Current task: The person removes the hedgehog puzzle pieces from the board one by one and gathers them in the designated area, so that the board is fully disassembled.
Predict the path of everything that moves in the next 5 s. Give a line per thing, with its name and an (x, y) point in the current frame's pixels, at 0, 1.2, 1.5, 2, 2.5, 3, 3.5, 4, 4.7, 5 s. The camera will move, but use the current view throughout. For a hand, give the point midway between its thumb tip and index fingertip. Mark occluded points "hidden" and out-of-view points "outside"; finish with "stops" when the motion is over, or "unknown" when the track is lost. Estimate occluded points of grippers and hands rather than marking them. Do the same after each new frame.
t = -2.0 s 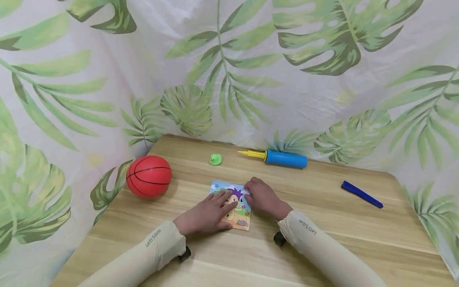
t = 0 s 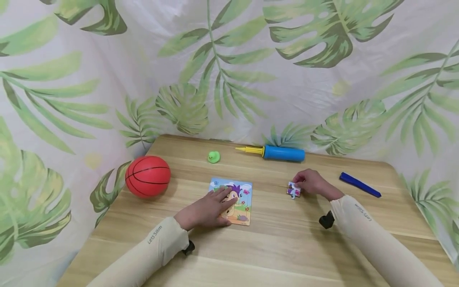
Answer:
puzzle edge piece with purple spikes and sky: (234, 189) (234, 189) (234, 189) (233, 187) (233, 187) (234, 187) (234, 188) (234, 188) (233, 177) (252, 175)
right hand: (285, 183) (260, 177) (236, 180) (225, 185) (224, 184) (223, 183) (223, 183) (224, 182) (225, 172) (245, 171)

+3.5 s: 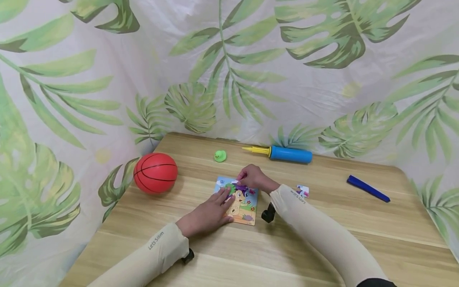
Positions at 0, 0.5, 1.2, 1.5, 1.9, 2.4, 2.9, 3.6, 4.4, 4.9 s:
puzzle edge piece with purple spikes and sky: (240, 187) (240, 188) (239, 177) (258, 175) (284, 186) stops
right hand: (229, 182) (230, 181) (231, 171) (252, 171) (275, 180) (277, 177) (257, 174) (219, 184) (217, 181) (219, 177)

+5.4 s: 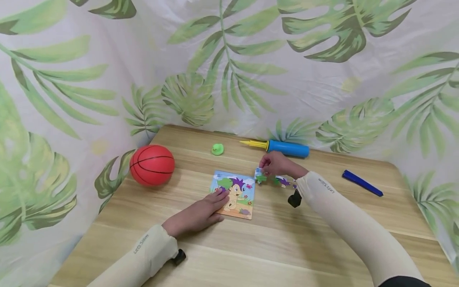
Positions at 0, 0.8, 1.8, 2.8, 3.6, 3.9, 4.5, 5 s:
puzzle edge piece with hedgehog nose and flower: (245, 197) (245, 197) (245, 197) (245, 195) (244, 189) (264, 178) (301, 202) (302, 201)
right hand: (253, 170) (252, 171) (239, 188) (236, 192) (237, 186) (255, 179) (291, 198) (281, 184)

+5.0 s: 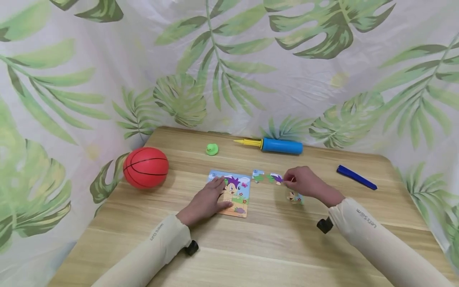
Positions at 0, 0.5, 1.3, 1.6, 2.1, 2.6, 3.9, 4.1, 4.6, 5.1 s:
puzzle centre piece with hedgehog face and body: (229, 192) (229, 192) (226, 191) (226, 191) (225, 191) (244, 183) (270, 197) stops
left hand: (220, 191) (209, 190) (208, 191) unknown
right hand: (275, 182) (242, 184) (217, 187) (215, 188) (217, 181) (236, 173) (255, 177) (241, 177) (210, 184) (206, 186)

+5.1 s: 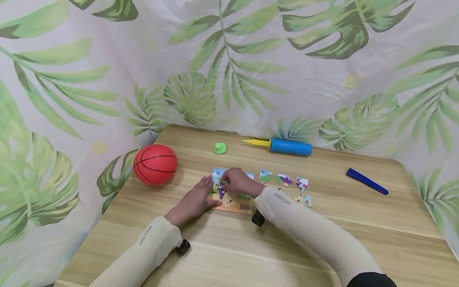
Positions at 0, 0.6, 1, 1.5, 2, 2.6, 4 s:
puzzle edge piece with purple spikes and grass: (221, 187) (250, 177) (265, 188) (262, 191) stops
puzzle corner piece with grey rock: (245, 206) (245, 206) (245, 206) (245, 206) (245, 206) (243, 202) (302, 218)
right hand: (213, 184) (246, 173) (258, 183) (255, 181) (247, 182) (232, 197) (291, 205)

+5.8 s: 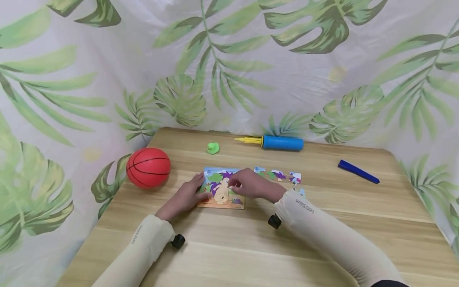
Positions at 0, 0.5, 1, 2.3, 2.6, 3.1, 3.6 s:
puzzle edge piece with hedgehog feet: (224, 200) (224, 199) (224, 198) (230, 192) (262, 193) (272, 210) (270, 210)
right hand: (222, 188) (214, 194) (213, 193) (223, 187) (252, 188) (264, 203) (263, 201)

